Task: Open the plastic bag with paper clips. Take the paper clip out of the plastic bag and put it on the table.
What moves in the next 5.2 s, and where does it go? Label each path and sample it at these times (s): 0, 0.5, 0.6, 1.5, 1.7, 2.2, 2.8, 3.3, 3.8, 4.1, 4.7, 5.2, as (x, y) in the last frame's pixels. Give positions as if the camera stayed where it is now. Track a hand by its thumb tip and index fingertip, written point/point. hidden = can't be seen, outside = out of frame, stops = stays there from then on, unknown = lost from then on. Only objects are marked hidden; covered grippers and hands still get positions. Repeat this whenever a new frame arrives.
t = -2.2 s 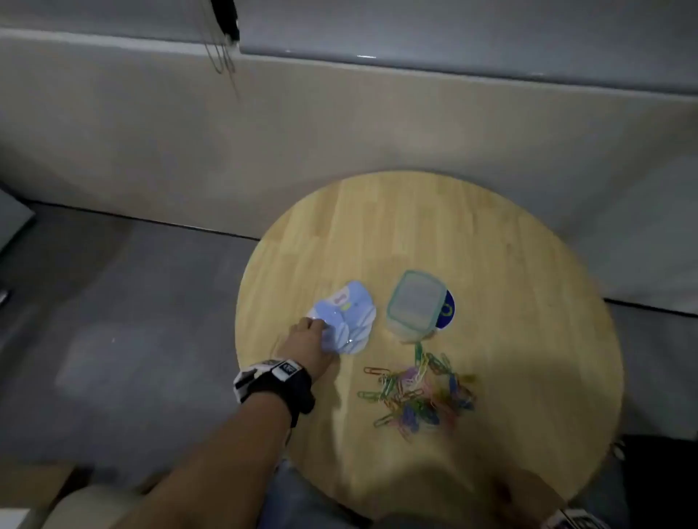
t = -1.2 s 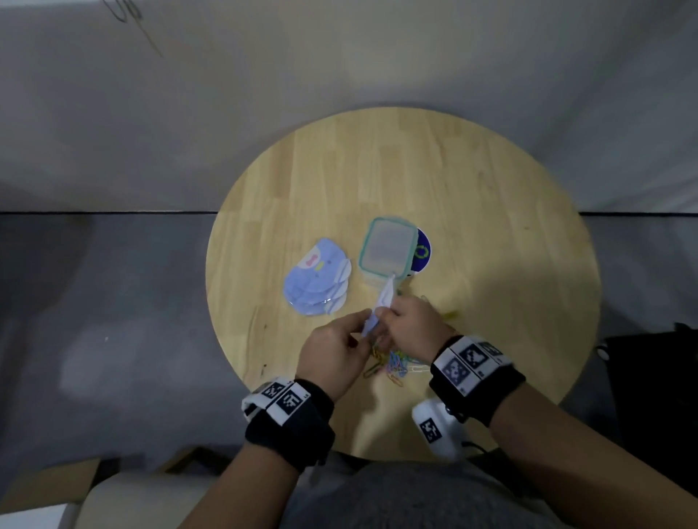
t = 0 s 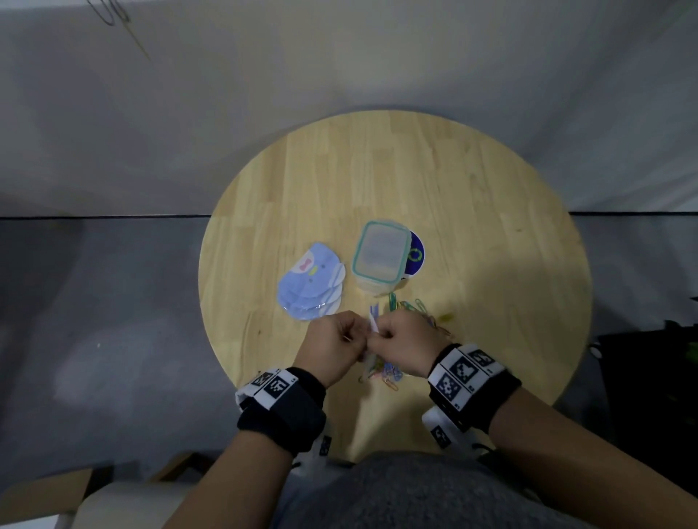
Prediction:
light blue plastic zip bag: (373, 332) (361, 318) (359, 313) (386, 370) (385, 365) (357, 359) (371, 351) (386, 338) (380, 335) (380, 332) (382, 331) (373, 326)
bunch of colorful paper clips: (392, 371) (392, 371) (392, 371) (392, 371) (392, 371) (390, 337) (406, 344) (413, 360) (413, 360) (413, 360) (417, 339) (408, 363)
left hand: (358, 338)/(368, 340) (363, 331)/(363, 316) (378, 343)/(374, 317) (409, 401)/(388, 343) (397, 383)/(382, 346) (375, 380)/(345, 342) (389, 376)/(357, 332) (411, 353)/(375, 313) (404, 352)/(370, 323) (404, 347)/(373, 320) (407, 352)/(371, 316) (397, 340)/(358, 312)
right hand: (373, 339)/(390, 346) (377, 355)/(349, 340) (376, 346)/(350, 342) (392, 365)/(371, 369) (389, 369)/(370, 367) (401, 339)/(386, 316) (414, 326)/(406, 325) (393, 307)/(384, 309) (392, 303)/(378, 300) (393, 348)/(385, 326) (395, 290)/(402, 293) (378, 309)/(376, 313)

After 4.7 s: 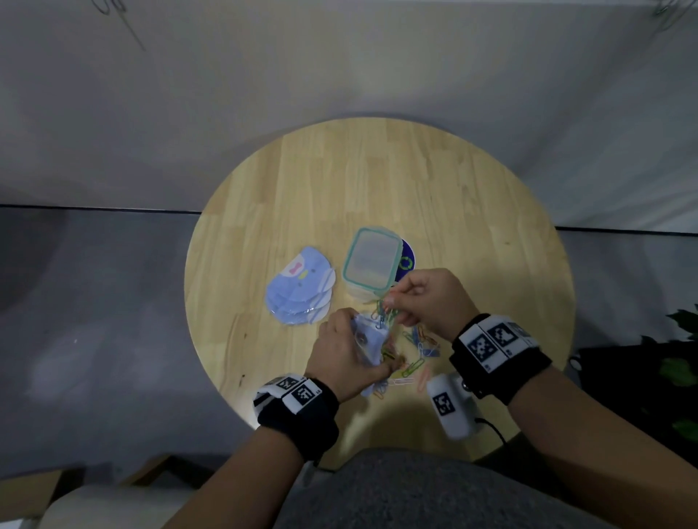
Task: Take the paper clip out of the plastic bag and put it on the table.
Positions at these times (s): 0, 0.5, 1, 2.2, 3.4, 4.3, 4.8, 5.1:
light blue plastic zip bag: (371, 339) (362, 334) (348, 352) (378, 345) (332, 355) (345, 340) (354, 325) (345, 330)
bunch of colorful paper clips: (406, 349) (396, 372) (385, 356) (392, 367) (372, 349) (384, 351) (387, 367) (387, 367)
left hand: (395, 362)/(360, 324) (385, 350)/(348, 319) (372, 375)/(332, 336) (391, 359)/(362, 325) (356, 373)/(317, 338) (379, 361)/(333, 323) (383, 342)/(341, 304) (377, 350)/(330, 311)
right hand: (386, 299)/(392, 302) (368, 317)/(366, 321) (399, 365)/(397, 341) (375, 322)/(383, 319) (372, 354)/(372, 326) (375, 319)/(375, 296) (368, 298)/(359, 295) (419, 369)/(423, 340)

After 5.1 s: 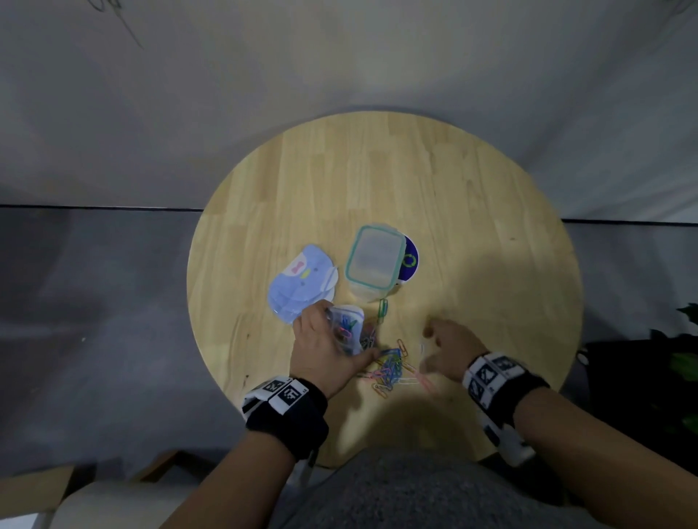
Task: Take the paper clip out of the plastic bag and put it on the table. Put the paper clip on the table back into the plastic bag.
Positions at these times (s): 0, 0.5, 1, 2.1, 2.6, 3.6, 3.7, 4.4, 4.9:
light blue plastic zip bag: (348, 330) (334, 341) (334, 344) (372, 329) (364, 326) (336, 347) (333, 353) (334, 355) (344, 358)
bunch of colorful paper clips: (390, 366) (377, 352) (380, 352) (383, 326) (377, 370) (377, 370) (377, 370) (382, 352) (383, 354)
left hand: (380, 350)/(332, 311) (360, 366)/(315, 323) (359, 368)/(315, 328) (390, 353)/(355, 308) (381, 338)/(352, 305) (351, 369)/(320, 332) (347, 376)/(315, 338) (345, 383)/(316, 341) (351, 386)/(328, 349)
right hand: (423, 369)/(427, 339) (376, 368)/(394, 346) (401, 357)/(395, 347) (402, 315)/(404, 317) (383, 309)/(366, 307) (437, 333)/(434, 324) (418, 335)/(411, 323) (419, 339)/(400, 316) (420, 343)/(410, 335)

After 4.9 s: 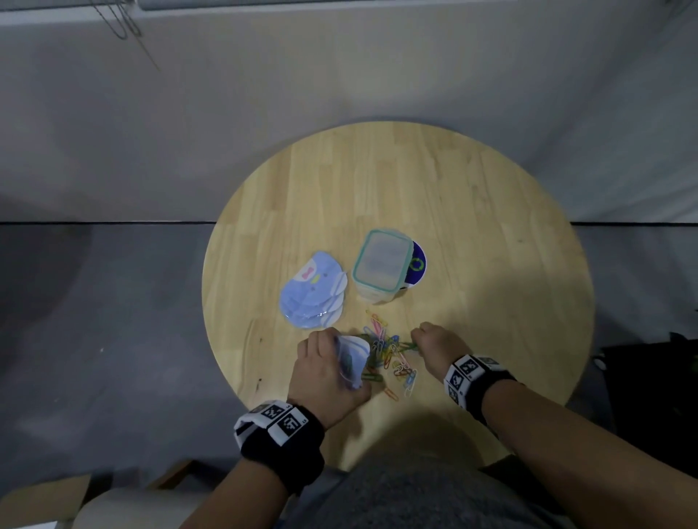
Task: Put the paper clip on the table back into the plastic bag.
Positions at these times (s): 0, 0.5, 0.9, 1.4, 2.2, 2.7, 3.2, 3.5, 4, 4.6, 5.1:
light blue plastic zip bag: (354, 359) (367, 355) (380, 335) (380, 327) (345, 353) (345, 348) (364, 345) (381, 332) (388, 336) (372, 327) (336, 350)
bunch of colorful paper clips: (392, 353) (400, 346) (384, 313) (401, 375) (387, 352) (385, 351) (413, 327) (398, 327) (381, 322) (396, 348) (382, 349)
left hand: (362, 387)/(338, 351) (378, 385)/(352, 342) (400, 351)/(366, 317) (396, 344)/(365, 305) (361, 379)/(330, 337) (364, 374)/(329, 334) (386, 369)/(348, 328) (398, 359)/(369, 313) (410, 353)/(377, 309) (392, 348)/(358, 307) (353, 374)/(319, 334)
right hand: (429, 345)/(419, 338) (418, 345)/(417, 341) (393, 322)/(396, 325) (394, 310)/(383, 308) (398, 375)/(399, 332) (416, 350)/(408, 341) (417, 334)/(417, 335) (405, 334)/(402, 334) (385, 318)/(384, 316) (408, 300)/(391, 302) (405, 354)/(410, 350)

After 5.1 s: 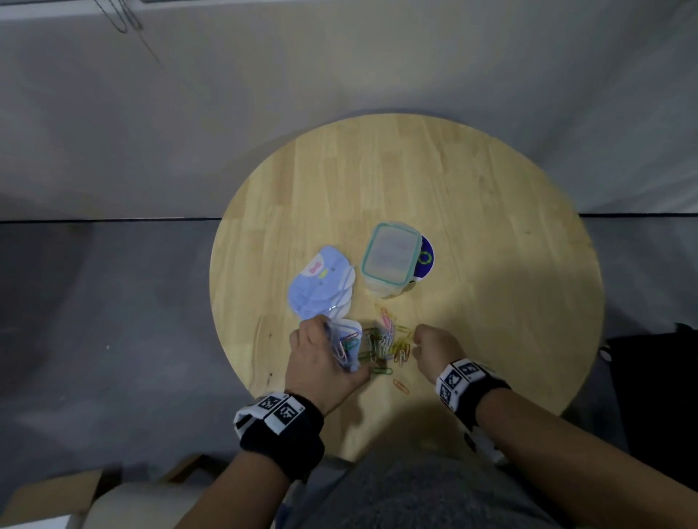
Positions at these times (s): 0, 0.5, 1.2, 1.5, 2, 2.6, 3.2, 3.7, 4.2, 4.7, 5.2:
light blue plastic zip bag: (348, 344) (347, 347) (349, 345) (364, 340) (384, 321) (397, 334) (391, 326) (386, 319) (380, 315) (379, 316) (365, 298)
bunch of colorful paper clips: (392, 342) (388, 340) (384, 338) (401, 331) (386, 315) (378, 364) stops
left hand: (366, 368)/(331, 328) (368, 370)/(329, 331) (363, 371)/(331, 331) (380, 366)/(345, 328) (408, 337)/(372, 299) (398, 351)/(387, 312) (396, 348)/(400, 321) (394, 337)/(396, 315) (395, 338)/(396, 320) (393, 340)/(391, 315) (385, 318)/(354, 281)
right hand: (416, 347)/(420, 343) (411, 346)/(405, 340) (405, 342)/(398, 330) (412, 335)/(410, 321) (393, 301)/(390, 298) (407, 325)/(405, 325) (398, 320)/(385, 297) (395, 319)/(379, 298) (390, 323)/(374, 312) (394, 326)/(383, 319) (368, 318)/(360, 316)

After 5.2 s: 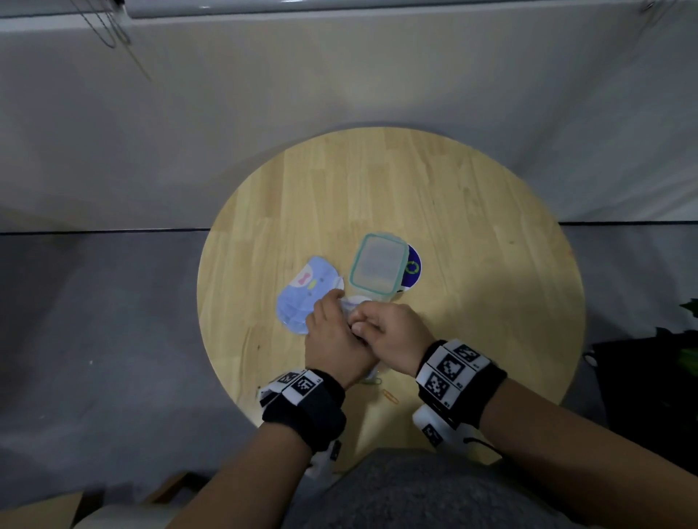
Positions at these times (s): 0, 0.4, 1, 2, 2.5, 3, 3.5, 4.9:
light blue plastic zip bag: (352, 309) (338, 353) (333, 367) (363, 333) (337, 352) (330, 361) (334, 359) (350, 333)
bunch of colorful paper clips: (366, 375) (366, 375) (369, 359) (407, 359) (384, 355) (367, 359) (376, 356) (401, 370)
left hand: (372, 329)/(342, 292) (355, 376)/(322, 337) (351, 390)/(320, 350) (393, 350)/(350, 315) (364, 372)/(325, 329) (356, 383)/(318, 342) (360, 382)/(323, 338) (375, 355)/(333, 314)
right hand: (356, 329)/(347, 327) (412, 335)/(396, 319) (395, 347)/(388, 340) (388, 299)/(394, 314) (411, 357)/(405, 338) (392, 363)/(382, 353) (395, 358)/(389, 350) (408, 356)/(410, 332)

